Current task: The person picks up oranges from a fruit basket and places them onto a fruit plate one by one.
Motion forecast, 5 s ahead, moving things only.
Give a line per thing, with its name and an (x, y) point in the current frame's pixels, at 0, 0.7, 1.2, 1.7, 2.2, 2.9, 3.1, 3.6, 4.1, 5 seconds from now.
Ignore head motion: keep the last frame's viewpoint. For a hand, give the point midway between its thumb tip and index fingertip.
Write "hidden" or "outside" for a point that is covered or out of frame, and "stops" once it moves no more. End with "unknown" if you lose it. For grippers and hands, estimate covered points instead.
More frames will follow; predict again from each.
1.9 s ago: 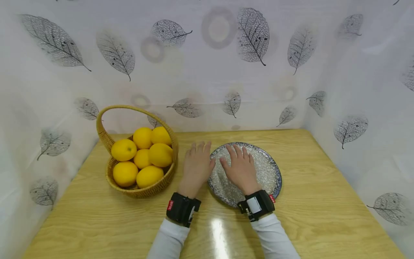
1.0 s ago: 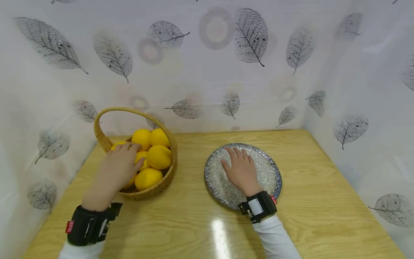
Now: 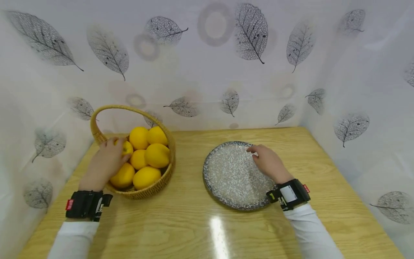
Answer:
speckled blue-rimmed plate: (241, 175) (244, 178) (236, 181) (233, 182) stops
yellow-orange fruit: (122, 150) (122, 157) (122, 152) (123, 148) (125, 153) (201, 158) (216, 156) (226, 156) stops
left hand: (127, 147) (127, 153) (128, 148) (126, 146) (128, 153) (204, 162) (219, 159) (230, 160) (230, 162) (225, 165)
right hand: (250, 154) (269, 157) (260, 158) stops

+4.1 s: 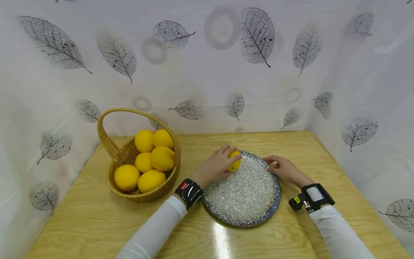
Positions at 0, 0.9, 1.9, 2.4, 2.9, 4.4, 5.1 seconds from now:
yellow-orange fruit: (163, 158) (163, 158) (163, 158) (164, 159) (164, 159) (171, 165) (188, 170)
left hand: (236, 166) (231, 169) (162, 147) (170, 157) (168, 159) (174, 165) (192, 172)

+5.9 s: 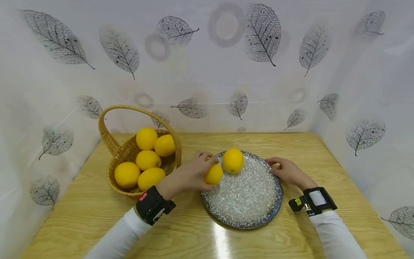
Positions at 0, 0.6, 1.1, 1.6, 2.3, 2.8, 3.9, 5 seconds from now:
left hand: (216, 175) (223, 173) (220, 171) (221, 169) (215, 174) (193, 172) (157, 133) (153, 138)

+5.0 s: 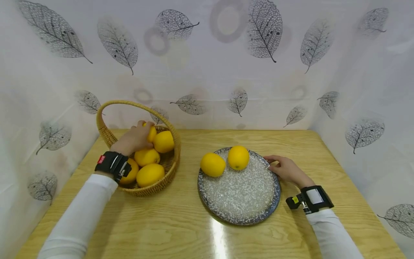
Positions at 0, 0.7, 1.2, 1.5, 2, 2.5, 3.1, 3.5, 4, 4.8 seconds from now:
yellow-orange fruit: (147, 133) (143, 133) (146, 135) (149, 141) (153, 158) (165, 172) (193, 178) (203, 182) (203, 180) (200, 176)
left hand: (152, 134) (149, 134) (152, 136) (154, 141) (157, 162) (170, 174) (198, 183) (207, 188) (210, 184) (208, 179)

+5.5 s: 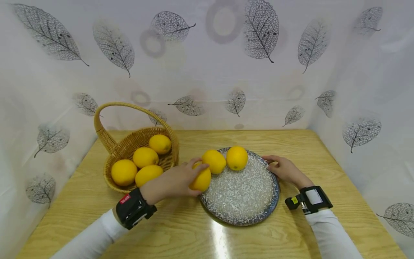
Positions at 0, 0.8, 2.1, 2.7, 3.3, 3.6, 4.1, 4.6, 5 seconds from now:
left hand: (204, 179) (202, 178) (167, 146) (166, 145) (167, 142) (167, 143) (165, 140) (164, 140) (164, 145)

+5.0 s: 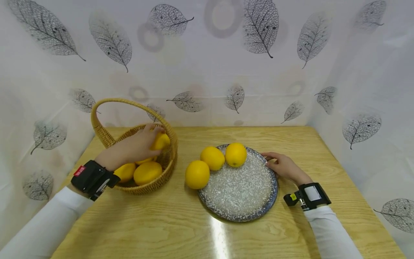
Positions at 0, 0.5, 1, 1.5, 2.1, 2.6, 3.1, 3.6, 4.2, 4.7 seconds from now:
yellow-orange fruit: (197, 175) (197, 175) (197, 175) (197, 175) (197, 175) (195, 172) (184, 174) stops
yellow-orange fruit: (159, 142) (159, 154) (172, 162) (197, 173) (215, 187) (215, 191) stops
left hand: (163, 141) (164, 153) (178, 165) (203, 178) (220, 193) (221, 197) (220, 202) (220, 201) (217, 199) (214, 197)

